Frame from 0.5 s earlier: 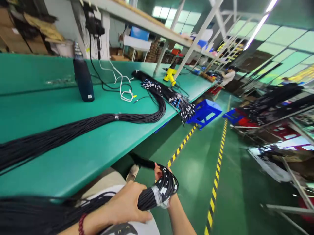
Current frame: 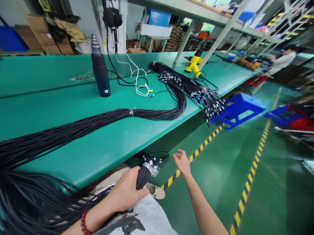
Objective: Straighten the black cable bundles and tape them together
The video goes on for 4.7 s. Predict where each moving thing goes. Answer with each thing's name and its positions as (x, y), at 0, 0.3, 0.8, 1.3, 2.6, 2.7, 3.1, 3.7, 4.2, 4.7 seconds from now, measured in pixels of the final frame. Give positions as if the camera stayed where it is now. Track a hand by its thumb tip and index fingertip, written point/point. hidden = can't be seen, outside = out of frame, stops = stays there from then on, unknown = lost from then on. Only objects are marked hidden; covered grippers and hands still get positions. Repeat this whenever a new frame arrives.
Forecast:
black cable bundle with white labels: (74, 209) (81, 205) (84, 201) (145, 174) (41, 221) (39, 224) (39, 224) (47, 225) (44, 218) (42, 214)
left hand: (145, 188)/(143, 179) (150, 205)/(148, 192) (144, 193)/(146, 178) (140, 185)/(143, 173) (125, 191)/(127, 173) (124, 193)/(125, 173) (121, 189)/(123, 175) (142, 180)/(139, 176) (128, 169)/(127, 161) (124, 166)/(124, 162)
right hand: (170, 152)/(171, 148) (150, 175)/(141, 172) (179, 167)/(168, 148) (163, 170)/(159, 158) (130, 174)/(128, 173) (129, 176)/(124, 175) (130, 177)/(126, 165) (141, 180)/(139, 175) (145, 162)/(142, 160) (130, 167)/(130, 162)

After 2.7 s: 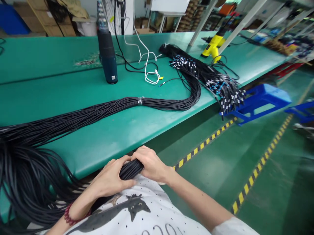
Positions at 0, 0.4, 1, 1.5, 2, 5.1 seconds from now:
black cable bundle with white labels: (56, 202) (56, 202) (63, 202) (60, 198) (58, 194) (63, 206)
left hand: (133, 181)/(134, 162) (131, 178)/(132, 164) (151, 171)/(147, 166) (137, 158)/(136, 151) (133, 156)/(132, 151) unknown
right hand: (137, 166)/(133, 165) (138, 166)/(134, 154) (148, 169)/(146, 165) (152, 153)/(149, 151) (138, 157)/(138, 152) (160, 153)/(163, 153)

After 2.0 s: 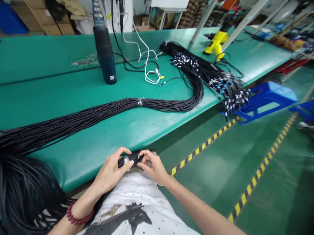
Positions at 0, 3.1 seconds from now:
black cable bundle with white labels: (52, 206) (60, 213)
right hand: (137, 161)/(138, 156) (161, 155)/(164, 155)

